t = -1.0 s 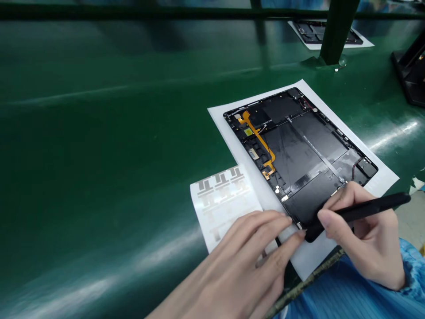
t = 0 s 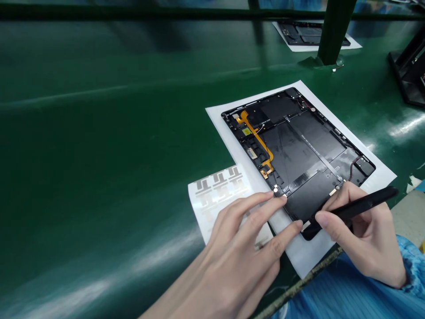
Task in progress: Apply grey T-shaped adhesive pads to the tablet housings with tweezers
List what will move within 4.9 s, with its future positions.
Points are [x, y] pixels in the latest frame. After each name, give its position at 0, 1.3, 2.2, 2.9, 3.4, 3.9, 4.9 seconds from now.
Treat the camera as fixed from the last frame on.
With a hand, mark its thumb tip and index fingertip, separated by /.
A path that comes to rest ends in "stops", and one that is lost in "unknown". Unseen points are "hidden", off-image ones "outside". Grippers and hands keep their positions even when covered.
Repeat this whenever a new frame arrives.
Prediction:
black tweezers: [354, 208] [357, 209] [350, 205] [357, 192] [360, 190] [339, 203] [331, 198]
black tablet housing on white paper: [297, 155] [297, 155] [297, 155] [297, 155] [303, 161] [290, 163] outside
left hand: [265, 240]/[301, 228] [261, 243]/[302, 229] [273, 257]/[291, 255] [275, 251]/[302, 230] [262, 123]/[268, 98] [232, 87]/[235, 91] [38, 60]/outside
right hand: [314, 212]/[329, 233] [314, 214]/[323, 233] [309, 222]/[319, 224] [321, 202]/[331, 211] [332, 196]/[332, 201] [316, 209]/[314, 210] [304, 168]/[307, 202]

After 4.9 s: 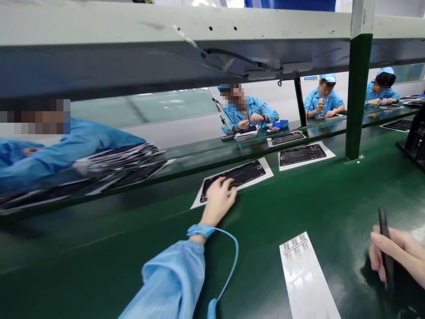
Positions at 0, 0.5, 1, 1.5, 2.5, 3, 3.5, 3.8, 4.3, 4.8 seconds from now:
black tweezers: [386, 248] [345, 207] [317, 180] [298, 161] [407, 296] [424, 290] [355, 242] [324, 220] [315, 214] [313, 214]
black tablet housing on white paper: [234, 180] [215, 190] stops
black tablet housing on white paper: [302, 155] [296, 155] [293, 158] [268, 176] [350, 220] [352, 220] [349, 215] stops
white sheet of grey T-shaped pads: [307, 279] [307, 279] [307, 279] [307, 279] [307, 279] outside [327, 295] [329, 297] [326, 305] [325, 300]
left hand: [238, 183]/[234, 175] [286, 195]/[285, 189] [287, 194]/[285, 190] [276, 180]/[279, 178] [323, 246]/[316, 252] [317, 293]/[330, 273] [303, 276]/[316, 250] [314, 284]/[313, 246] [310, 290]/[320, 263] [311, 292]/[324, 265]
right hand: [359, 223]/[368, 256] [291, 171]/[291, 164] [281, 168]/[281, 163] [293, 170]/[295, 171] [398, 261]/[379, 273] [401, 266]/[393, 273] [374, 216]/[370, 244] [306, 235]/[314, 236] [307, 223]/[313, 229] [307, 224]/[315, 229]

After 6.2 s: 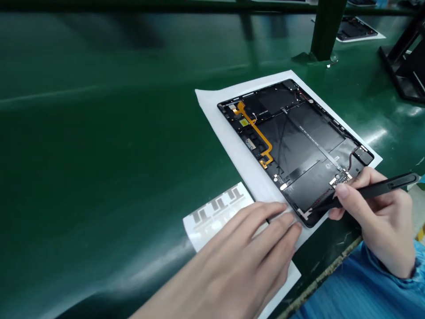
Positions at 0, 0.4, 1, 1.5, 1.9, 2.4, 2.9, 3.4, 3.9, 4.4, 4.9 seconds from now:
black tweezers: [369, 191] [364, 193] [367, 194] [366, 196] [361, 196] [356, 189] [354, 193] [353, 193] [363, 206] [360, 201] [351, 183]
left hand: [292, 247]/[300, 232] [269, 253]/[302, 234] [281, 278]/[296, 243] unknown
right hand: [334, 183]/[346, 202] [326, 189]/[336, 210] [327, 190]/[337, 211] [326, 192]/[340, 215] [325, 197]/[335, 207] [314, 193]/[326, 212] [321, 188]/[338, 211] [321, 189]/[337, 215] [319, 210]/[327, 223] [321, 203]/[327, 217] [322, 194]/[321, 207]

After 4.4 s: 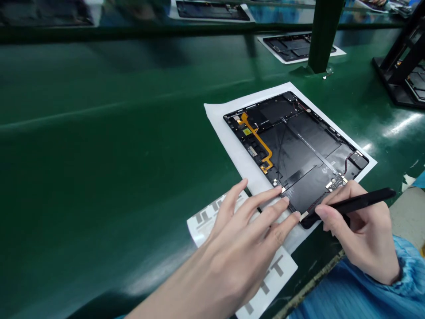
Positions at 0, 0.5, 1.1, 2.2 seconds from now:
black tweezers: [353, 204] [343, 187] [349, 179] [345, 183]
left hand: [264, 239]/[297, 221] [254, 246]/[295, 228] [256, 250]/[301, 227] [252, 111]/[256, 85]
right hand: [317, 207]/[323, 220] [316, 197]/[316, 210] [322, 188]/[324, 199] [332, 177]/[328, 191]

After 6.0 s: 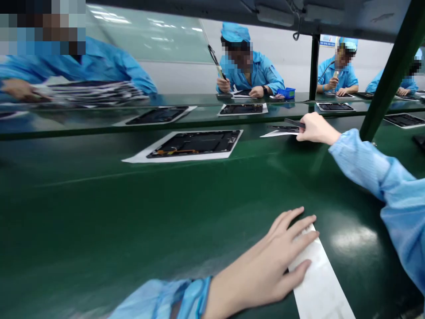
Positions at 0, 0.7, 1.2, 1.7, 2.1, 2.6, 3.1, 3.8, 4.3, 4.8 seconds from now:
black tweezers: [294, 123] outside [327, 206] [320, 203] [318, 203] [339, 196] outside outside stops
black tablet housing on white paper: [286, 129] [359, 204] stops
white sheet of grey T-shaped pads: [320, 279] [320, 279] [325, 285] [327, 282] [326, 282] [326, 276] [318, 241] stops
grey T-shaped adhesive pad: hidden hidden hidden [311, 240] [311, 241] [329, 241] [376, 252] [376, 269] stops
left hand: [303, 263]/[318, 237] [312, 248]/[319, 229] [316, 253]/[313, 240] [318, 251]/[309, 248] [318, 252]/[308, 250] [316, 249]/[311, 242] [369, 292]/[381, 293] [381, 292]/[376, 289] [381, 289]/[376, 289] [384, 289]/[378, 291]
right hand: [295, 130]/[298, 134] outside [306, 220]/[320, 220] [310, 212]/[315, 218] [307, 214]/[314, 217] [318, 208]/[337, 212] [396, 232]/[410, 251] [398, 249]/[423, 272] [401, 244]/[423, 270] [396, 245]/[423, 272]

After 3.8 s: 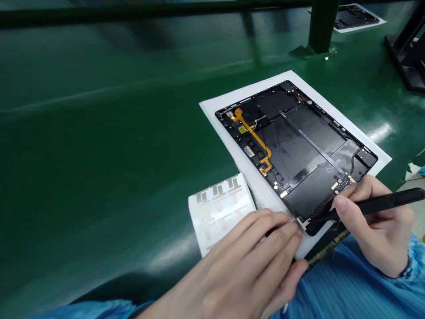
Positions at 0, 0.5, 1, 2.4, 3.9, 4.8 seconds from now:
black tweezers: [371, 205] [371, 203] [369, 202] [361, 200] [368, 213] [354, 193]
left hand: [299, 255]/[302, 240] [299, 253]/[303, 241] [301, 255]/[304, 242] [283, 252]/[313, 238] [287, 237]/[304, 227] [291, 246]/[300, 236]
right hand: [330, 200]/[352, 223] [334, 195]/[353, 219] [329, 196]/[351, 222] [312, 210]/[330, 222] [318, 222]/[333, 233] [317, 207]/[327, 214]

